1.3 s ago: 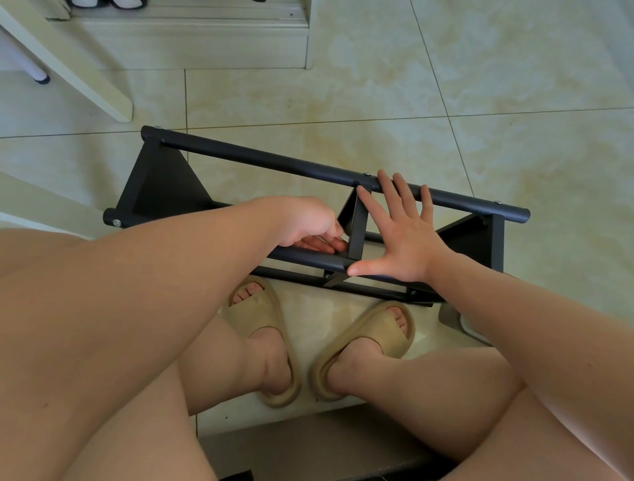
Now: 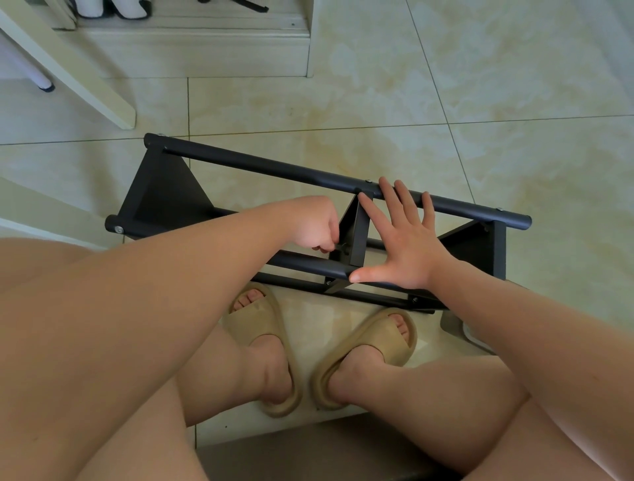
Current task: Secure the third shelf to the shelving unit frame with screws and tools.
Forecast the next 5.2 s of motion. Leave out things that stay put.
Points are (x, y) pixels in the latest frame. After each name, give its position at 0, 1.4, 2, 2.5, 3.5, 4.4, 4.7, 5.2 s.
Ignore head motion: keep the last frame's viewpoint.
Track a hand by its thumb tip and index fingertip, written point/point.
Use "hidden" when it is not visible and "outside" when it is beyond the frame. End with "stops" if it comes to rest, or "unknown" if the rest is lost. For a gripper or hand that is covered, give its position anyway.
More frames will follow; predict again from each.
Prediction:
black metal shelving unit: (313, 235) (314, 234) (314, 234) (314, 234) (335, 234) (324, 206) (323, 167) (323, 185)
small silver wrench: (335, 247) (346, 242) (345, 243) (344, 247) (343, 187) (334, 137) (319, 139) (322, 192)
left hand: (333, 244)/(335, 247) (344, 235)/(344, 237) (340, 237)/(343, 240) (335, 245)/(343, 245) (325, 195)/(321, 201) (316, 147)/(316, 145) (302, 147)/(301, 148) (316, 203)/(307, 214)
right hand: (345, 274)/(360, 191) (346, 273)/(360, 191) (345, 273)/(360, 191) (345, 272)/(360, 192) (369, 229)/(373, 171) (384, 172)/(387, 173) (367, 178)/(366, 171) (370, 232)/(368, 226)

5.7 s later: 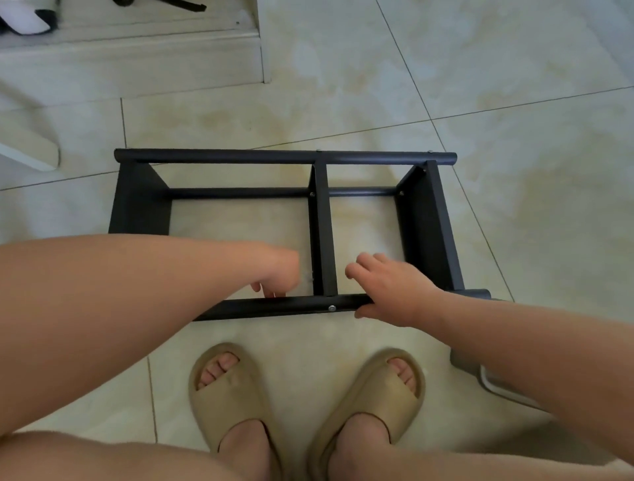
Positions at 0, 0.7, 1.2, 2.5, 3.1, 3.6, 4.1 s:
black metal shelving unit: (292, 233) (272, 218) stops
small silver wrench: (300, 281) (306, 285) (309, 275) (310, 265) (310, 269) (308, 275) (308, 280)
left hand: (289, 281)/(285, 283) (299, 282)/(300, 286) (302, 275)/(296, 271) (307, 261)/(309, 262) (305, 267)/(307, 267) (301, 278)/(303, 277) (302, 289)/(302, 288)
right hand: (354, 312)/(349, 276) (324, 305)/(308, 238) stops

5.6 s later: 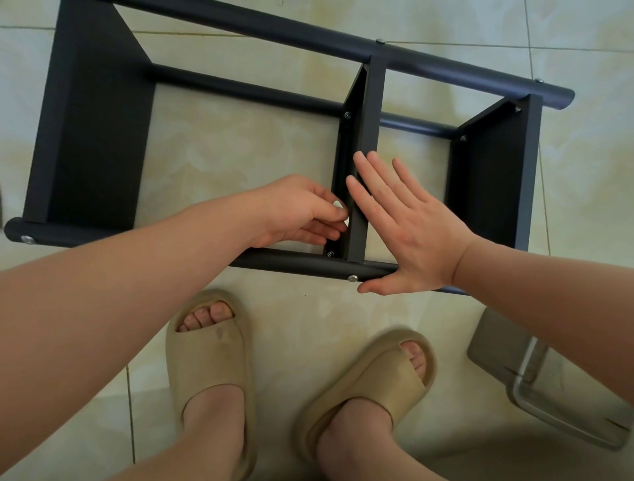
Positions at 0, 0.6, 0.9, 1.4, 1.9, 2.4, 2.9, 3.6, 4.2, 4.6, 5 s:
small silver wrench: (343, 214) (342, 221) (339, 228) (339, 237) (338, 244) (340, 232) (339, 218) (340, 224) (339, 229) (336, 235) (335, 242)
left hand: (346, 213)/(345, 214) (345, 217)/(345, 221) (337, 226)/(338, 228) (329, 240)/(334, 242) (331, 252)/(335, 254) (340, 225)/(340, 226) (340, 223)/(344, 218) (340, 222)/(341, 225) (335, 225)/(337, 228) (327, 236)/(328, 238) (327, 247)/(328, 250)

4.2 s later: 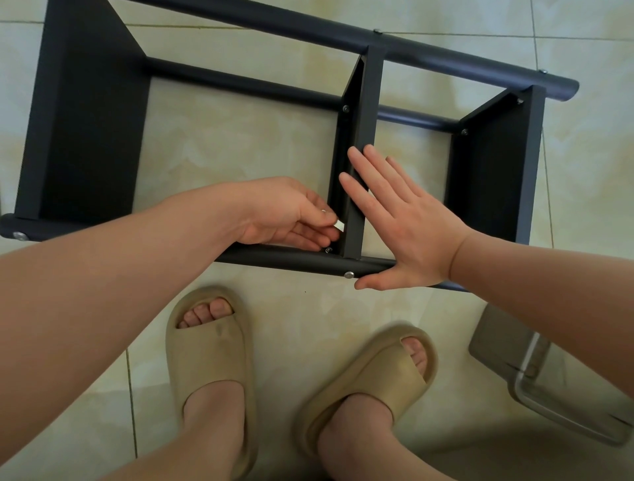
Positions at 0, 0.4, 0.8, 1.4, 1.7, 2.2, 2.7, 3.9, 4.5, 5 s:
black metal shelving unit: (297, 140) (297, 140) (297, 140) (300, 149) (316, 155) (319, 163) (316, 157) (285, 290) (267, 279) (271, 272)
small silver wrench: (338, 224) (335, 230) (334, 237) (311, 221) (316, 155) outside outside (269, 256) (297, 296) (351, 292)
left hand: (334, 221)/(336, 224) (327, 232)/(327, 233) (326, 243)/(327, 246) (307, 227)/(306, 231) (307, 164)/(298, 176) outside/(296, 6) outside (242, 275)/(237, 262) (280, 296)/(260, 316) (354, 287)/(348, 290)
right hand: (347, 274)/(348, 169) (348, 274)/(347, 169) (347, 273)/(347, 168) (349, 278)/(353, 172) (356, 242)/(359, 162) (397, 93)/(405, 33) (465, 28)/outside (383, 417)/(433, 289) (338, 413)/(417, 201) (336, 400)/(401, 206)

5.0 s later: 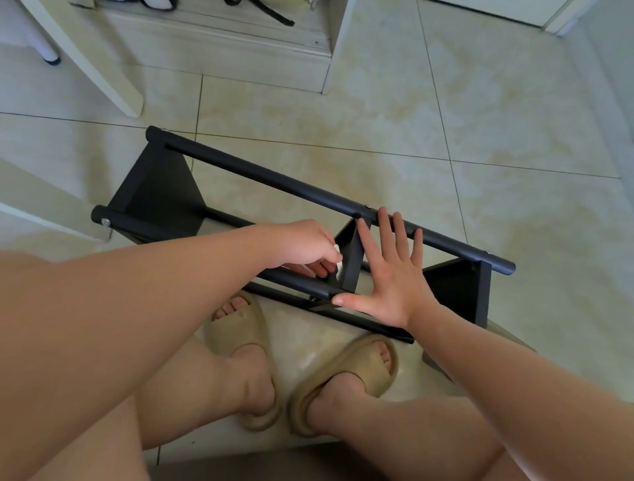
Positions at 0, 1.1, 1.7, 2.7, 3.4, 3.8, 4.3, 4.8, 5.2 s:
small silver wrench: (338, 260) (340, 261) (341, 261) (335, 273) (339, 266) (341, 253) (341, 262) (339, 266) (337, 270)
left hand: (339, 256)/(336, 260) (341, 256)/(342, 256) (341, 253)/(339, 259) (329, 271)/(332, 277) (341, 254)/(340, 256) (343, 255)/(342, 253) (339, 256)/(340, 263) (337, 259)/(341, 265) (331, 266)/(335, 274)

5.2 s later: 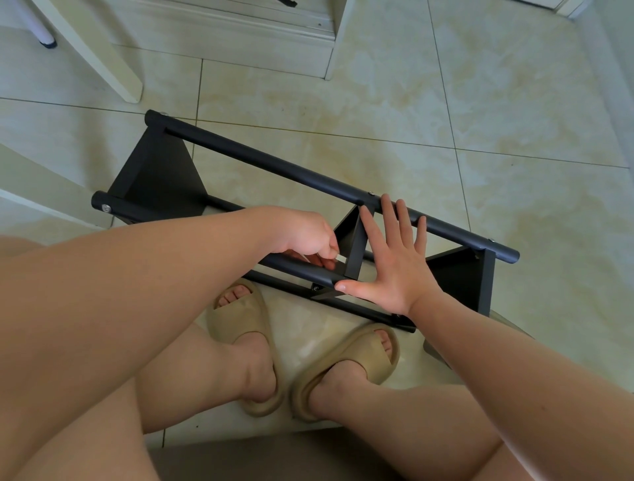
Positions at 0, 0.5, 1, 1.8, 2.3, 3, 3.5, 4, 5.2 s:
small silver wrench: (340, 258) (338, 263) (344, 252) (343, 248) (344, 250) (341, 255) (340, 261) (333, 258) (346, 243)
left hand: (333, 254)/(338, 263) (330, 263)/(332, 266) (342, 253)/(345, 257) (346, 246)/(346, 245) (344, 241)/(343, 250) (335, 249)/(340, 257) (331, 259)/(334, 263) (330, 255)/(330, 263) (348, 243)/(350, 239)

